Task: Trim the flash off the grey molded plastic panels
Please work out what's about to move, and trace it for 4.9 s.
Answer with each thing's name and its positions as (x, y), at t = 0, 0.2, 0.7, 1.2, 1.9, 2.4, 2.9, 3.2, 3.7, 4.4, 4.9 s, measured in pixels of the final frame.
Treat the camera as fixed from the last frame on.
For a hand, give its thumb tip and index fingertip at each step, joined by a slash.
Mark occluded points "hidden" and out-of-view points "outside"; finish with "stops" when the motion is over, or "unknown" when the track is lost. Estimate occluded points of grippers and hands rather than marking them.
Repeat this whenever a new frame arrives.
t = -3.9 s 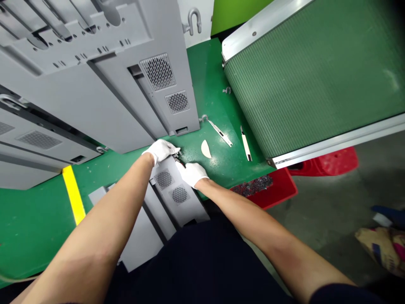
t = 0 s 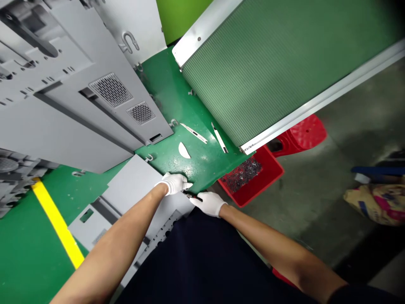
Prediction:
grey molded plastic panel: (132, 220) (132, 219) (134, 216) (134, 217) (134, 217) (133, 218) (134, 218) (134, 218) (134, 218) (130, 217) (134, 228)
black-handled flush cutters: (193, 196) (193, 196) (193, 194) (194, 195) (192, 194) (191, 194) (191, 192) (191, 192) (189, 193) (197, 194) (173, 180)
left hand: (194, 184)/(184, 190) (194, 184)/(184, 190) (195, 183)/(185, 189) (194, 184)/(185, 190) (193, 184)/(183, 189) (192, 184)/(183, 188) (191, 184)/(181, 187) (191, 184)/(181, 187) (189, 184)/(183, 187) (161, 150)/(157, 149) (157, 161)/(151, 165)

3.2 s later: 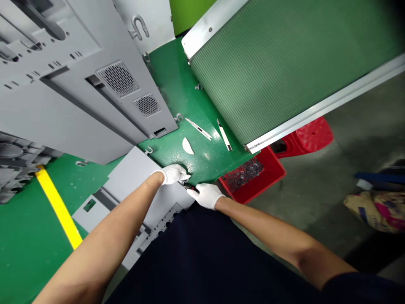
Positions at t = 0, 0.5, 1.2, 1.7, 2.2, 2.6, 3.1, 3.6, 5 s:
grey molded plastic panel: (135, 209) (135, 209) (132, 208) (135, 220) (134, 220) (133, 222) (132, 224) (131, 226) (130, 228)
black-handled flush cutters: (192, 187) (191, 188) (198, 190) (177, 174) (165, 168) (163, 170) (162, 171) (161, 171) (157, 170)
left hand: (193, 179)/(183, 182) (191, 179)/(185, 182) (165, 144)/(161, 143) (160, 154)/(154, 158) (162, 156)/(157, 162) (158, 157)/(154, 162) (156, 158)/(152, 164) (155, 160)/(150, 166) (154, 161)/(151, 164)
right hand: (188, 190)/(197, 193) (187, 191)/(196, 193) (196, 190)/(202, 198) (170, 176)/(180, 182) (158, 169)/(170, 178) (157, 171)/(168, 179) (155, 174)/(167, 179) (153, 174)/(165, 179) (149, 173)/(161, 178)

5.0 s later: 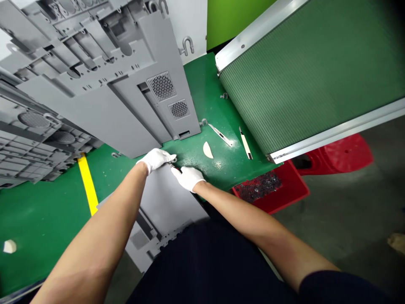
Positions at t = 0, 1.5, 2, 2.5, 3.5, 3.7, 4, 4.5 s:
grey molded plastic panel: (152, 217) (149, 208) (129, 224) (87, 259) (82, 289) stops
black-handled flush cutters: (177, 168) (213, 171) (215, 177) stops
white utility knife: (221, 135) (221, 135) (214, 131) (217, 153) outside outside outside outside
left hand: (178, 158)/(174, 161) (156, 149)/(152, 158) unknown
right hand: (173, 169)/(181, 176) (210, 173)/(219, 168) (218, 140)/(221, 137) (210, 153)/(208, 156) outside outside outside outside

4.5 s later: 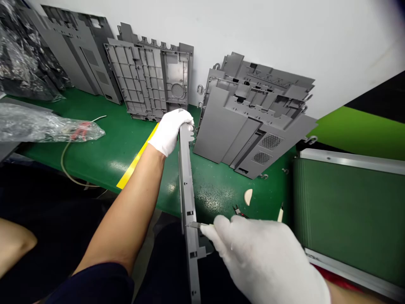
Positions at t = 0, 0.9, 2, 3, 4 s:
grey molded plastic panel: (189, 215) (179, 197) (181, 195) stops
white utility knife: (205, 227) (187, 121) (188, 122) (189, 122) (190, 126)
left hand: (193, 119)/(191, 121) (180, 99)/(180, 121) stops
right hand: (207, 228)/(230, 249) (179, 116)/(200, 135) (180, 119)/(201, 133) (179, 119)/(201, 132) (182, 124)/(204, 132)

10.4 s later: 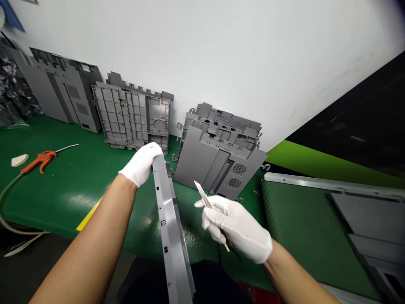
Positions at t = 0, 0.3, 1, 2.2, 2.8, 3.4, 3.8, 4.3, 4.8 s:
grey molded plastic panel: (172, 236) (169, 227) (169, 227) (162, 230) (161, 232) (165, 231) stops
white utility knife: (211, 211) (212, 203) (178, 184) (158, 160) (156, 162) (159, 161) stops
left hand: (165, 153)/(159, 156) (169, 147)/(173, 145) (110, 117)/(114, 125) (153, 147)/(153, 154) (153, 145)/(147, 154) (155, 146)/(149, 154) stops
right hand: (207, 209)/(200, 212) (210, 187)/(202, 196) (175, 179)/(166, 191) (150, 159)/(171, 168) (146, 162)/(172, 167) (151, 161)/(175, 166) (152, 162)/(175, 165) (155, 163)/(176, 165) (156, 163)/(176, 166)

